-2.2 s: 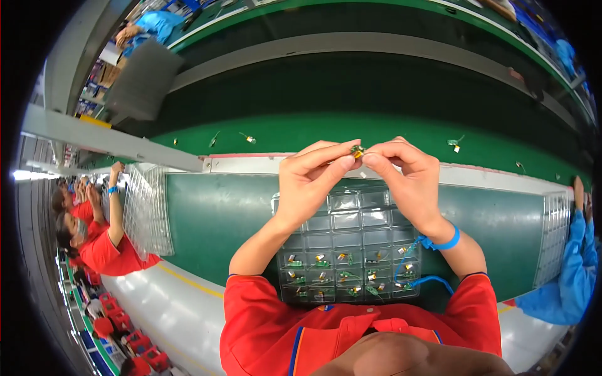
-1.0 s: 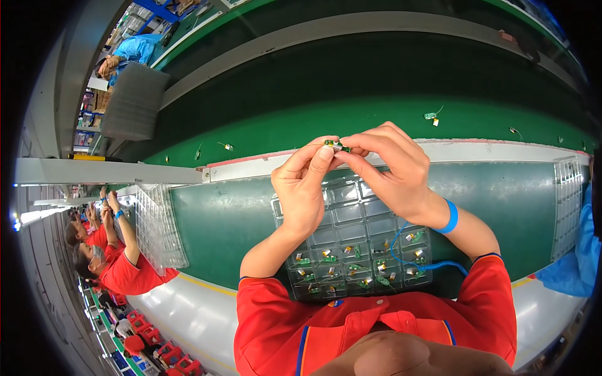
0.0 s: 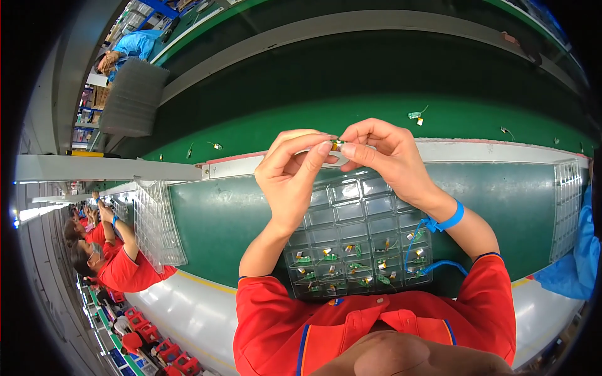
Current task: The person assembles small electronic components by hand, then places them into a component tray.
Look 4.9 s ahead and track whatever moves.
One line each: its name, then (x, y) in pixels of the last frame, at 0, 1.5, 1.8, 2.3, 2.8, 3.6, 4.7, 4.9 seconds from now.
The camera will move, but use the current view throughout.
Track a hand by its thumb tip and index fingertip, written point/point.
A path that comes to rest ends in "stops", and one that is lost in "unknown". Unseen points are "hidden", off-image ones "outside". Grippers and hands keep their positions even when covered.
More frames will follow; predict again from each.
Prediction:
small green circuit board with wire: (337, 144) (316, 159) (313, 170) (345, 150) (349, 158) (352, 170) (349, 154) (350, 151)
left hand: (324, 147)/(323, 133) (341, 136)/(341, 127) (346, 141)/(350, 134) (333, 153)/(339, 141) (335, 164)/(338, 151) (338, 158)/(345, 151) (341, 166)/(338, 150) (336, 160)/(333, 145)
right hand: (349, 149)/(342, 141) (358, 142)/(355, 134) (364, 150)/(364, 144) (357, 159)/(358, 153) (359, 171)/(362, 164) (378, 185)/(373, 175) (358, 163)/(360, 153) (356, 163)/(359, 149)

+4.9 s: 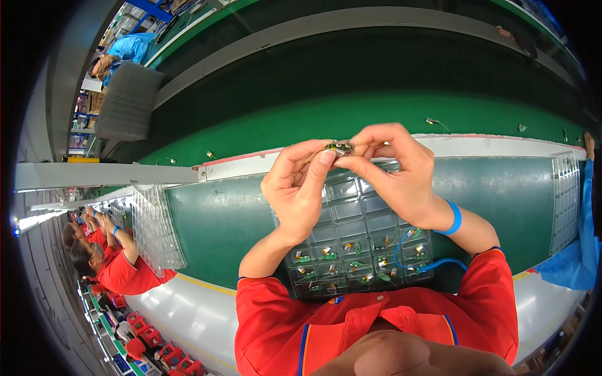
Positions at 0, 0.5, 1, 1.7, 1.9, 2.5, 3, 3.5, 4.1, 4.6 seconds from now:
small green circuit board with wire: (339, 148) (333, 150) (312, 123) (223, 149) stops
small green circuit board with wire: (431, 121) (431, 121) (396, 132) (361, 144) (345, 142) (339, 132) (341, 132) (340, 131) (336, 130) (334, 140)
left hand: (328, 158)/(325, 143) (328, 158)/(322, 143) (304, 123)/(300, 116) (358, 150)/(360, 138) (343, 143)/(344, 135) (333, 133)/(334, 122) (337, 136)/(338, 124) (339, 138)/(336, 125) (331, 132)/(329, 124) (330, 137)/(329, 138)
right hand: (348, 160)/(351, 146) (346, 158)/(345, 143) (356, 137)/(356, 128) (371, 147)/(371, 144) (358, 139)/(357, 129) (356, 141)/(354, 130) (352, 135)/(354, 133) (351, 134)/(351, 130) (350, 140)/(347, 125) (346, 145)/(347, 137)

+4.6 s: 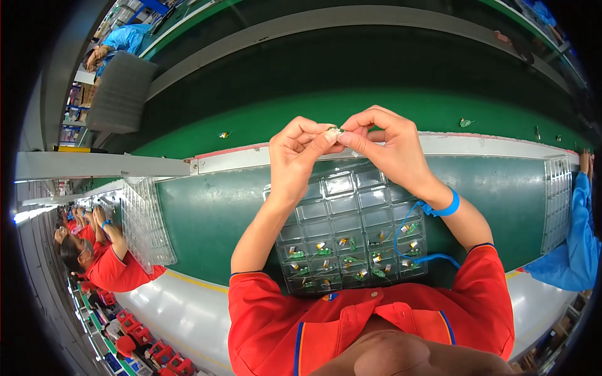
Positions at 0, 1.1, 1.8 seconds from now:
small green circuit board with wire: (334, 133) (272, 127) (272, 127)
clear plastic compartment tray: (345, 227) (346, 231) (360, 209)
left hand: (329, 130)/(328, 131) (288, 213)/(280, 203) (263, 159)/(253, 159)
right hand: (345, 139)/(346, 130) (387, 144)/(391, 137) (437, 154)/(445, 151)

